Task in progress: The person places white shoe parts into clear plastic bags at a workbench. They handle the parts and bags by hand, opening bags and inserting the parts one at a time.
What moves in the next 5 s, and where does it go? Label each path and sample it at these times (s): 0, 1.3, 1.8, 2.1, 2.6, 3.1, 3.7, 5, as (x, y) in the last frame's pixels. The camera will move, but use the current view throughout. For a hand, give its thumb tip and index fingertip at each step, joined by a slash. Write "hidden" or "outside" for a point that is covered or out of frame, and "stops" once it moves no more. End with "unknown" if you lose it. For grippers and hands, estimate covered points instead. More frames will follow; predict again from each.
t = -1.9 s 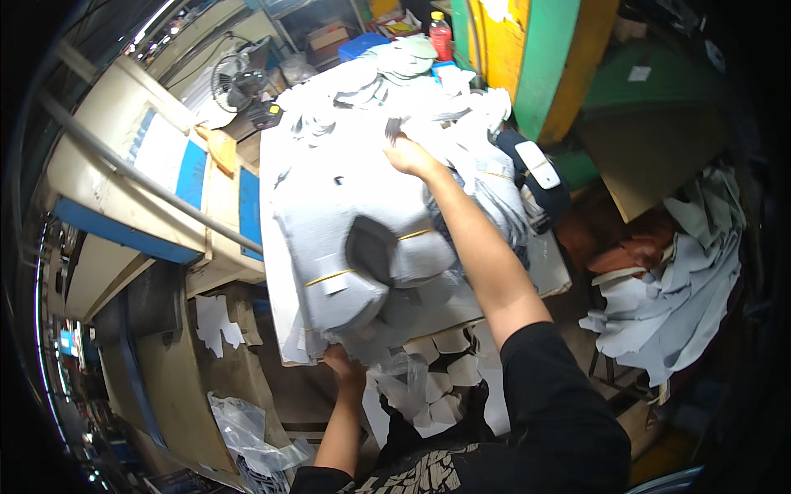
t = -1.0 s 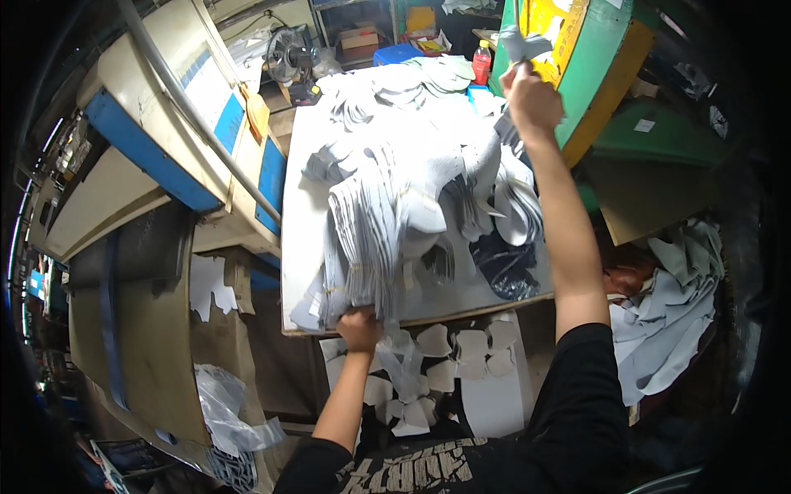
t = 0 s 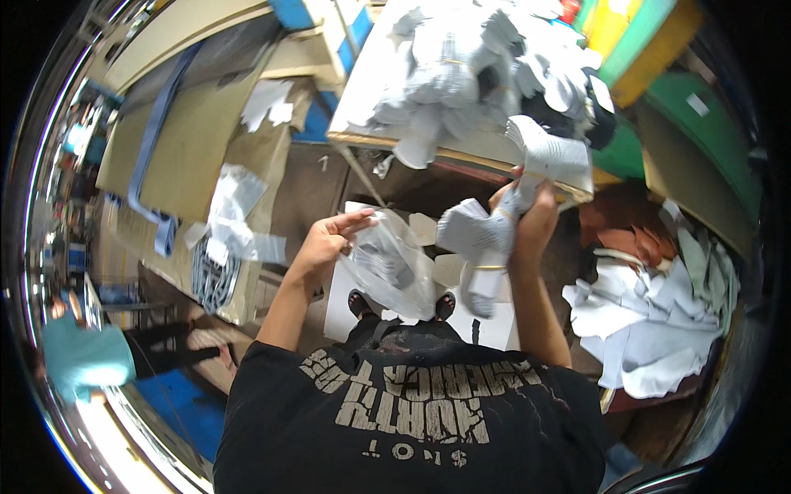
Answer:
small clear plastic bag: (388, 262) (153, 342) (182, 307) (220, 315) (216, 324) (191, 308) (186, 306) (175, 294)
small bundle of white shoe parts: (507, 216) (155, 327) (189, 302) (223, 318) (221, 322) (195, 309) (187, 303) hidden
stack of white paper tags: (195, 233) (195, 233) (195, 233) (195, 233) (220, 251) (223, 249) (219, 246) (207, 245)
left hand: (346, 249)/(371, 215) (141, 383)/(115, 388) (184, 356)/(182, 341) (204, 370)/(199, 352) (190, 375)/(180, 357) (180, 353)/(170, 332) (176, 348)/(176, 325) (158, 328)/(149, 302)
right hand: (543, 185)/(513, 174) (192, 298)/(182, 300) (201, 280)/(193, 283) (210, 258)/(205, 255) (235, 258)/(230, 238) (236, 252)/(234, 237) (239, 257)/(236, 250) (193, 310)/(188, 309)

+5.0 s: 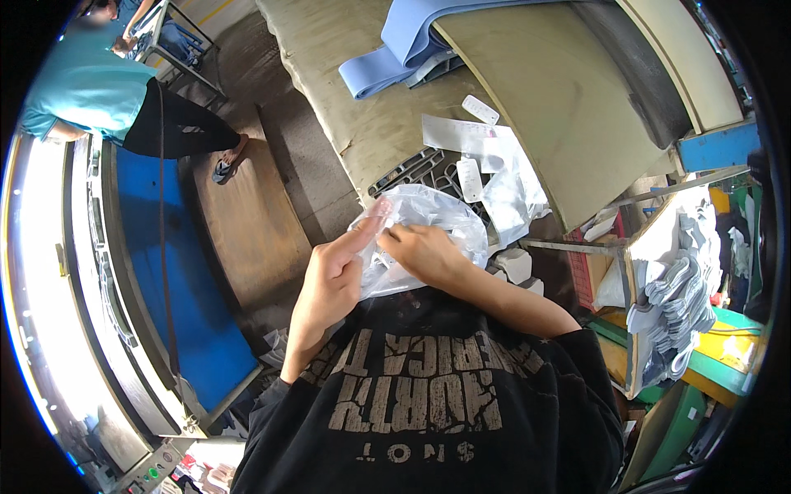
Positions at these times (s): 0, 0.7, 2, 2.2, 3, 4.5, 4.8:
small clear plastic bag: (423, 228) (443, 258) (419, 244) (419, 232) (403, 233) (418, 232) (418, 251)
left hand: (354, 259)/(380, 207) (443, 310)/(475, 305) (394, 209)/(369, 172) (409, 214)/(384, 169) (434, 233)/(432, 195) (402, 180)/(403, 195) (430, 215)/(432, 228)
right hand: (399, 248)/(393, 241) (535, 291)/(527, 276) (443, 225)/(431, 211) (468, 201)/(442, 189) (428, 228)/(418, 228) (435, 264)/(451, 264) (444, 213)/(458, 218)

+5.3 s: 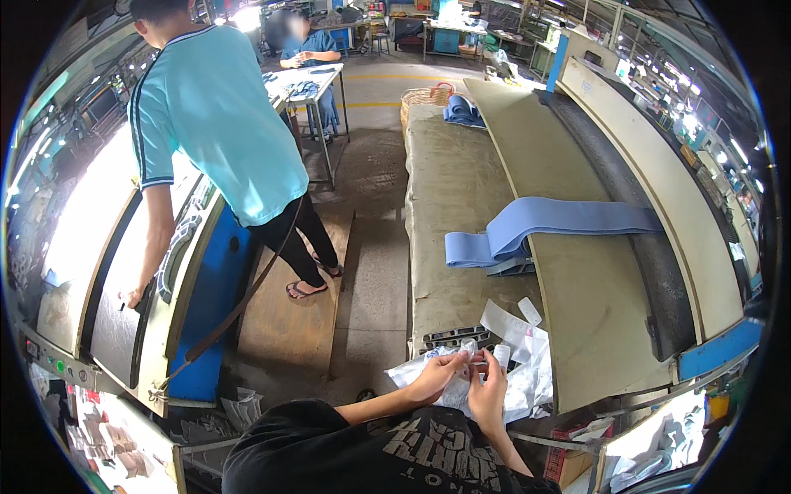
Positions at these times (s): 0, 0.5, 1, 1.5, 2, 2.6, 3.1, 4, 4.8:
small clear plastic bag: (439, 377) (433, 379) (439, 379) (440, 377) (460, 376) (462, 388) (459, 295) (446, 293) (446, 293)
large clear plastic bag: (529, 377) (529, 377) (529, 377) (529, 377) (529, 377) (521, 382) (517, 384) (492, 413) (458, 451)
left hand: (464, 354)/(478, 360) (470, 379)/(482, 371) (468, 378)/(472, 376) (459, 377)/(460, 371) (454, 366)/(449, 373) (460, 364)/(454, 359) (462, 291)/(456, 279) (461, 434)/(478, 428) (422, 454)/(422, 454)
right hand: (474, 369)/(480, 356) (469, 378)/(469, 385) (473, 382)/(471, 379) (463, 383)/(468, 382) (446, 399)/(449, 400) (523, 401)/(533, 407) (514, 406)/(517, 407) (451, 441)/(453, 448) (418, 472)/(425, 472)

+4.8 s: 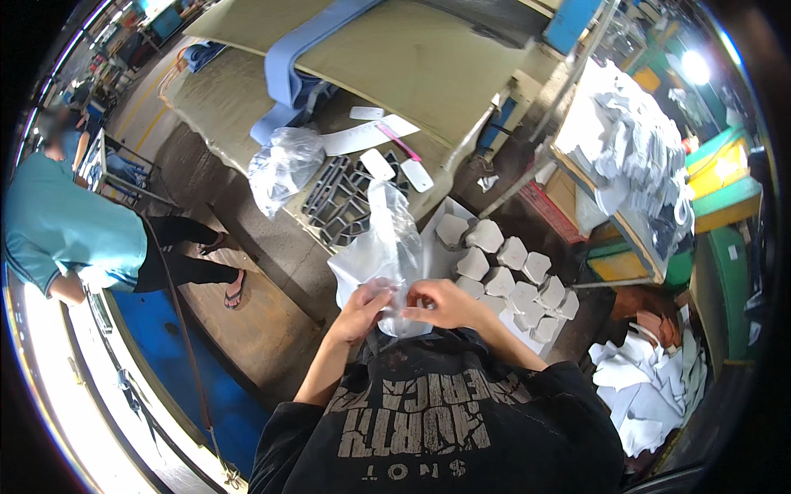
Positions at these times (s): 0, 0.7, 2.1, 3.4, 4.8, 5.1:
large clear plastic bag: (389, 253) (490, 305) (496, 279) (598, 289) (575, 267) (605, 192)
banded stack of U-shaped white shoe uppers: hidden hidden (636, 144) (636, 144) (703, 162) (559, 243)
left hand: (390, 291)/(394, 292) (362, 294)/(353, 293) (409, 287)/(415, 285) (552, 340)/(546, 337) (554, 264)/(546, 259) (567, 237)/(564, 232)
right hand: (404, 309)/(415, 304) (574, 286)/(572, 297) (522, 327)/(520, 323) (591, 271)/(587, 268) (727, 185)/(730, 176) (646, 331)/(654, 325)

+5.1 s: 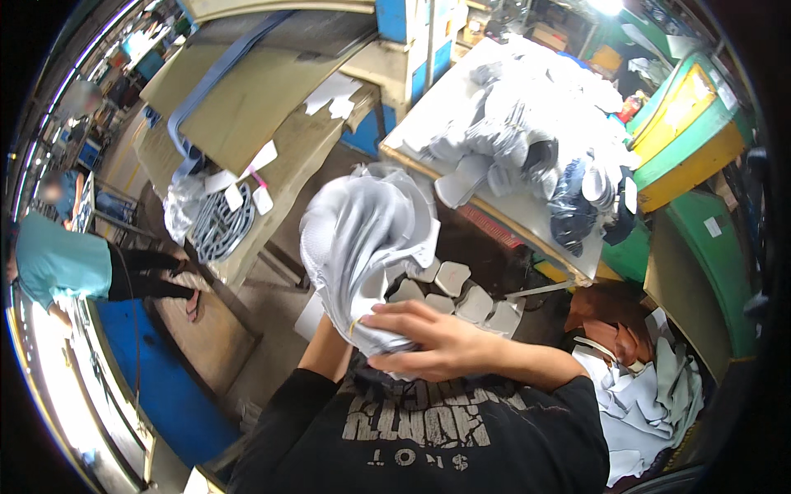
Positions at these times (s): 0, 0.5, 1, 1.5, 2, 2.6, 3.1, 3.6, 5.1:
large clear plastic bag: (395, 179) (353, 217) (272, 348) (260, 333) (258, 330) (254, 302) (311, 311) (253, 287) (174, 256)
banded stack of U-shaped white shoe uppers: (361, 247) (322, 307) (326, 322) (339, 284) (399, 267) (339, 318) (337, 286) (270, 267) (205, 240)
left hand: (356, 239)/(373, 235) (313, 301)/(331, 292) (293, 320)/(310, 310) (288, 285)/(307, 275) (244, 322)/(242, 325) (273, 344)/(278, 326) (325, 423)/(333, 417) (258, 400)/(256, 395) (156, 317)/(161, 316)
right hand: (407, 362)/(377, 354) (369, 283)/(367, 254) (365, 334)/(369, 300) (329, 347)/(333, 297) (416, 287)/(399, 273) (347, 325)/(329, 324) (340, 285)/(326, 283) (255, 266)/(257, 248) (215, 244)/(221, 222)

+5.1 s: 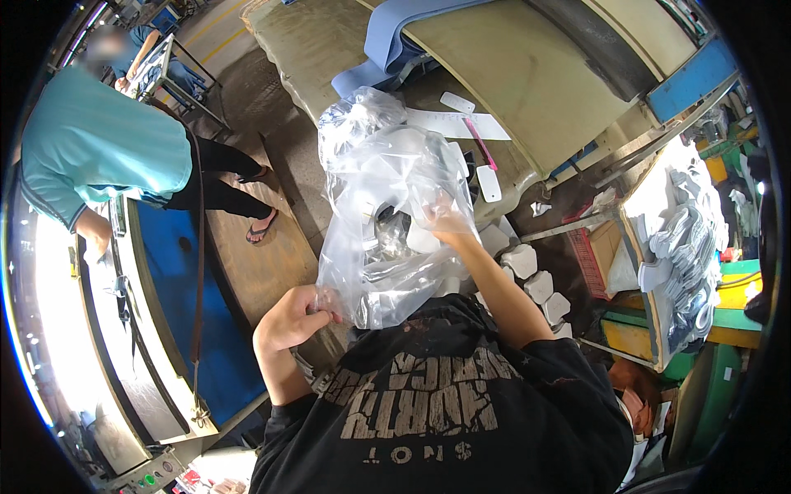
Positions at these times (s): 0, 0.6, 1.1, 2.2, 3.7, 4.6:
large clear plastic bag: (393, 228) (404, 196) (412, 147) (435, 181) (428, 194) (424, 181)
banded stack of U-shaped white shoe uppers: (395, 198) (404, 196) (418, 192) (435, 187) (419, 181) (423, 161)
left hand: (328, 317)/(337, 316) (410, 140)/(423, 111) outside (428, 172)/(441, 171) (370, 188)/(375, 189) (410, 197)/(417, 198)
right hand: (410, 210)/(423, 182) (374, 286)/(375, 252) (491, 181)/(484, 170) (410, 163)/(411, 166) (415, 160)/(424, 147) (428, 233)/(421, 218)

